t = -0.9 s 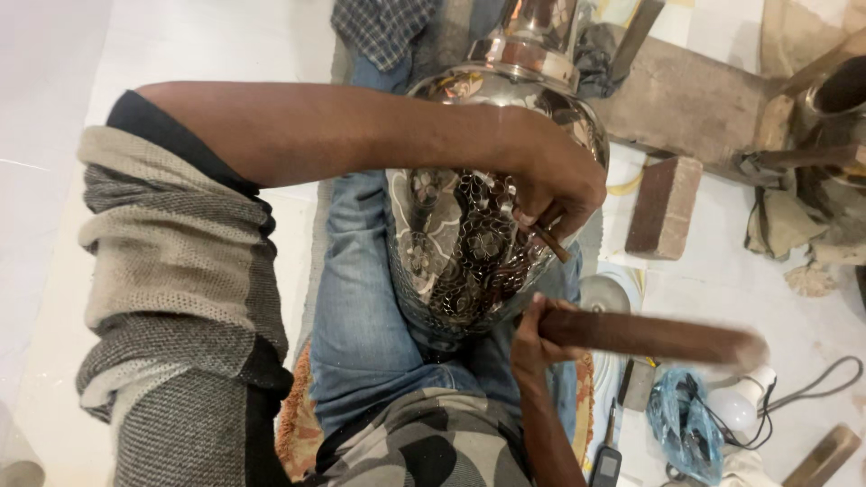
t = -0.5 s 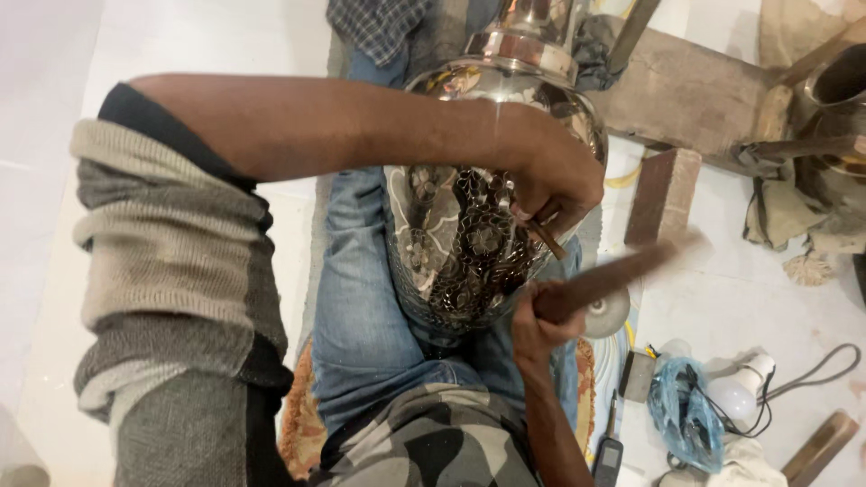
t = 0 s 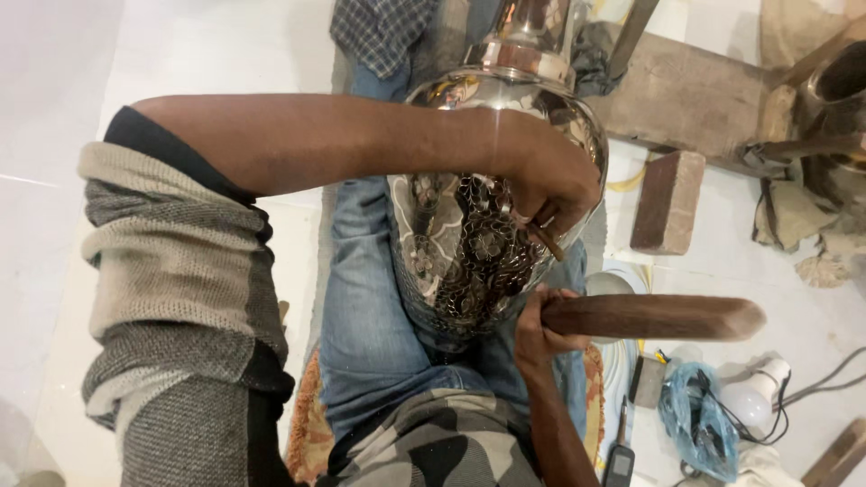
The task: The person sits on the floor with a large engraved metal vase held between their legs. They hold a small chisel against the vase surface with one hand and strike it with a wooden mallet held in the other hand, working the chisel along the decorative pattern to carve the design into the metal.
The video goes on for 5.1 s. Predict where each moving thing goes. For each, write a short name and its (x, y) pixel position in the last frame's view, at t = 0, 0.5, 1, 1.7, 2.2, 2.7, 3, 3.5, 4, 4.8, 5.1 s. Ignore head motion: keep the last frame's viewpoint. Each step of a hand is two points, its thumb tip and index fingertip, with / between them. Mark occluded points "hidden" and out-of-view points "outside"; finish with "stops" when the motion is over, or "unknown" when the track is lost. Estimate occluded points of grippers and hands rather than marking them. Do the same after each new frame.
wooden mallet stick: (649, 318) (637, 279) (594, 265) (635, 304) (602, 260) (689, 230) (597, 205) (609, 224) (597, 257) (485, 172) (477, 146)
small metal chisel: (545, 239) (565, 214) (562, 227) (562, 225) (569, 217) (561, 193) (552, 193) (508, 168) (485, 178) hidden hidden
left hand: (527, 217)/(532, 233) (539, 211)/(556, 221) (531, 213)/(564, 237) (527, 212)/(552, 236) (536, 201)/(555, 216) (528, 185)/(567, 189) (527, 184)/(567, 189) (525, 160)/(549, 155) (494, 182)/(496, 162) (476, 205)/(487, 192) (481, 204)/(493, 170)
right hand: (551, 282)/(566, 286) (534, 285)/(556, 284) (515, 301)/(535, 292) (536, 304)/(555, 301) (550, 305)/(567, 296) (608, 273)/(627, 267) (600, 290)/(615, 280) (589, 301)/(607, 298) (522, 327)/(544, 305) (604, 240)/(601, 180) (612, 242)/(605, 181)

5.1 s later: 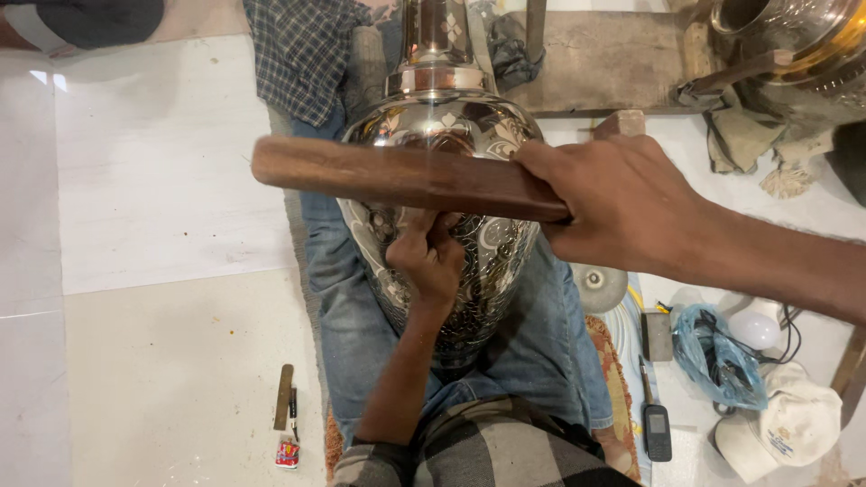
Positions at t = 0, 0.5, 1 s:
wooden mallet stick: (410, 179) (457, 162) (440, 187)
left hand: (437, 223)/(437, 190) (432, 208)/(450, 178) (437, 201)/(443, 188)
right hand: (556, 230)/(532, 177) (580, 228)/(576, 179) (574, 236)/(562, 197)

